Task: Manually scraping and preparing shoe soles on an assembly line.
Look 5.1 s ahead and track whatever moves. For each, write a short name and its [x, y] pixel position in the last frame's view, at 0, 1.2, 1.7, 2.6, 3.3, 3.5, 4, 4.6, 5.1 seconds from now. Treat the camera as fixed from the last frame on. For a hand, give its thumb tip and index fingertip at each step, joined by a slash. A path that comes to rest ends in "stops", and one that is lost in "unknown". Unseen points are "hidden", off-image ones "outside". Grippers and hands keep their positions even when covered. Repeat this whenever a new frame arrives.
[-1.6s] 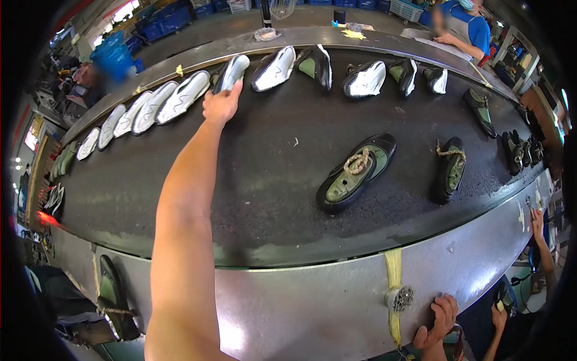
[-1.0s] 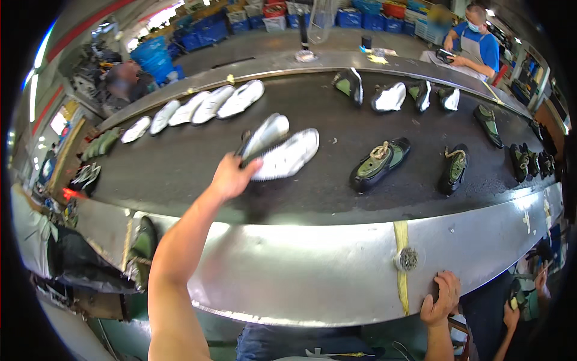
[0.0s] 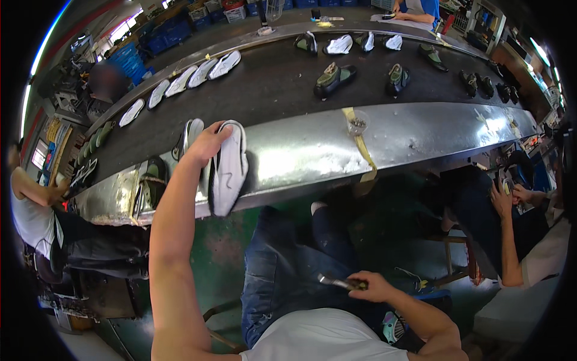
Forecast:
green and black shoe with white underside: [229, 168] [304, 285] [307, 280] [296, 290] [320, 277] [326, 277] [334, 275] [325, 271] [328, 269]
metal lasting pliers: [344, 283] [324, 281] [321, 262] [357, 274] [341, 263] [347, 261] [342, 288] [336, 273] [345, 253]
left hand: [231, 131]/[228, 127] [297, 263]/[295, 246] [298, 253]/[300, 242] [312, 305]/[286, 288] [310, 279]/[310, 264] [317, 294]/[314, 268] [322, 291]/[315, 273] [311, 275]/[306, 262] [325, 284]/[327, 264]
right hand: [352, 295]/[349, 281] [330, 286]/[322, 289] [324, 275]/[329, 272] [354, 291]/[352, 282] [333, 281]/[333, 274] [345, 281]/[346, 275] [358, 298]/[361, 290] [349, 281]/[349, 271] [350, 274]/[354, 273]

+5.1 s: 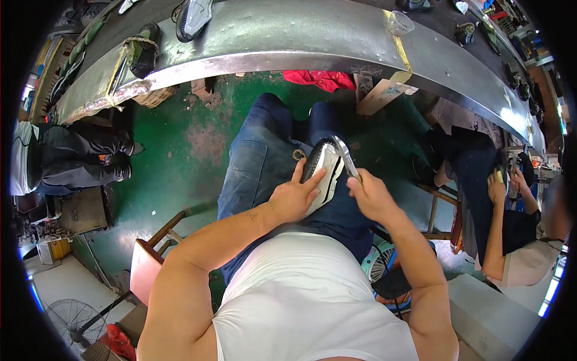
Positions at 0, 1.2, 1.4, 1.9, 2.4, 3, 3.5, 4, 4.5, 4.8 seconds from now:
green and black shoe with white underside: [323, 176] [315, 181] [317, 183] [311, 179] [315, 178] [316, 179] [316, 180] [315, 180] [313, 179] [300, 128]
metal lasting pliers: [347, 161] [349, 199] [335, 200] [325, 195] [331, 186] [327, 191] [332, 159] [328, 178] [323, 184] [347, 181]
left hand: [315, 194]/[322, 170] [312, 175]/[309, 165] [299, 190]/[302, 179] [299, 175]/[306, 165] [309, 179]/[302, 157] [306, 180]/[313, 157] [311, 185]/[322, 167] [312, 186]/[299, 162] [303, 202]/[296, 168] [276, 144]/[277, 119]
right hand: [348, 187]/[351, 188] [351, 222]/[351, 216] [346, 220]/[344, 207] [328, 210]/[335, 207] [330, 201]/[330, 202] [328, 203]/[322, 205] [337, 169]/[342, 179] [332, 189]/[341, 189] [330, 195]/[338, 199] [348, 189]/[342, 197]

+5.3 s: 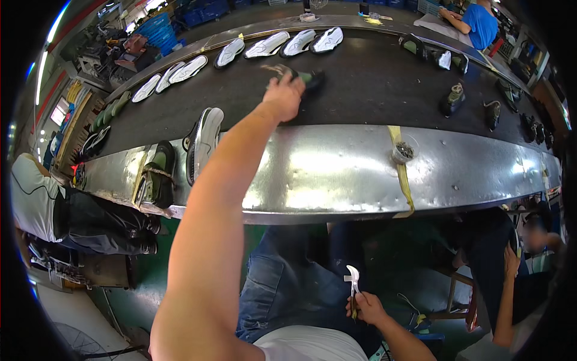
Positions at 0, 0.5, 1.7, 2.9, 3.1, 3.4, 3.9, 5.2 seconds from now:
green and black shoe with white underside: [299, 81] [319, 98] [319, 98] [319, 98] [319, 98] [319, 98] [319, 98] hidden
green and black shoe with white underside: [204, 144] [207, 146] [294, 323] [299, 322] [284, 330] [291, 342] [291, 333] [328, 307]
metal lasting pliers: [353, 287] [355, 278] [318, 318] [324, 314] [341, 344] [309, 333] [314, 312] [336, 318]
left hand: [300, 103]/[303, 91] [221, 112]/[211, 116] [296, 303]/[297, 278] [303, 299]/[299, 273] [291, 340]/[279, 310] [296, 357]/[286, 346] [302, 336]/[281, 321] [314, 325]/[318, 298]
right hand: [359, 295]/[350, 302] [361, 282]/[351, 292] [322, 336]/[317, 334] [330, 336]/[331, 326] [338, 351]/[338, 339] [300, 344]/[300, 328] [300, 327]/[302, 313] [347, 332]/[350, 319]

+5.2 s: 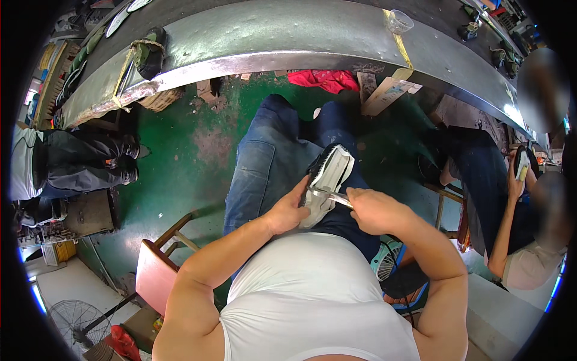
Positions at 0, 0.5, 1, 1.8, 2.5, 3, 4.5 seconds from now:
green and black shoe with white underside: [325, 184] [316, 176] [321, 175] [320, 180] [318, 174] [322, 181] [327, 178]
metal lasting pliers: [335, 197] [322, 199] [335, 178] [332, 167] [365, 186] [339, 195] [346, 182]
left hand: [311, 208]/[311, 178] [289, 170]/[299, 172] [308, 178]/[306, 162] [308, 196]/[298, 181] [332, 147]/[323, 139] [308, 184]/[306, 183] [323, 187]/[310, 156]
right hand: [350, 212]/[351, 197] [329, 214]/[335, 207] [343, 193]/[348, 187] [338, 190]/[344, 193] [361, 202]/[358, 201] [350, 219]/[348, 209] [344, 196]/[351, 203]

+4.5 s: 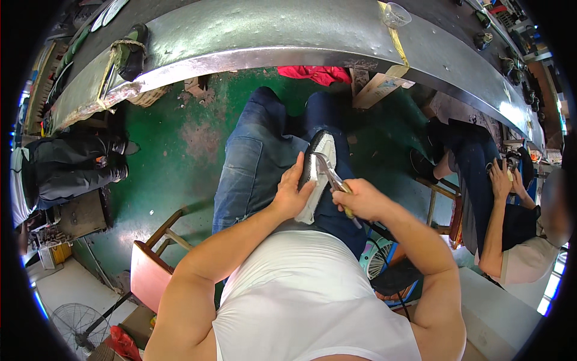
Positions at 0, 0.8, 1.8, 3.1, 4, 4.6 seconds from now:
green and black shoe with white underside: [316, 177] [315, 178] [315, 181] [286, 59] outside outside
metal lasting pliers: [335, 182] [334, 188] [326, 188] [347, 196] [343, 171] [345, 173]
left hand: [312, 185]/[298, 154] [310, 185]/[319, 158] [307, 198]/[293, 164] [253, 48]/[306, 50] outside outside
right hand: [334, 196]/[340, 203] [336, 198]/[329, 204] [333, 199]/[343, 199] [346, 201]/[345, 210] [350, 179]/[343, 191] [355, 158]/[347, 171]

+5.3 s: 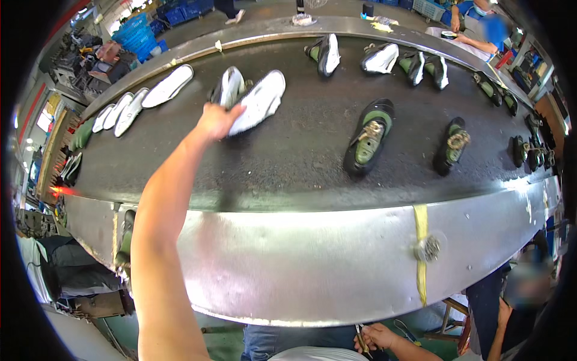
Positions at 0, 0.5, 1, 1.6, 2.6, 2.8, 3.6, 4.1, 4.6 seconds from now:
metal lasting pliers: [362, 339] [349, 344] [352, 348] outside [326, 355] [325, 349] outside outside [350, 346]
green and black shoe with white underside: [258, 103] [238, 292] [261, 317] outside outside outside outside outside outside
green and black shoe with white underside: [228, 89] [183, 248] [186, 261] stops
left hand: [243, 105]/[224, 119] [218, 299]/[194, 266] [281, 317]/[261, 266] outside/[304, 352] [308, 346]/[310, 333] [303, 341]/[306, 329] outside outside [315, 360]/[310, 342]
right hand: [364, 329]/[355, 340] [354, 346]/[344, 356] [355, 352]/[347, 357] outside outside/[331, 360] [326, 359]/[329, 352] outside outside outside/[340, 351]

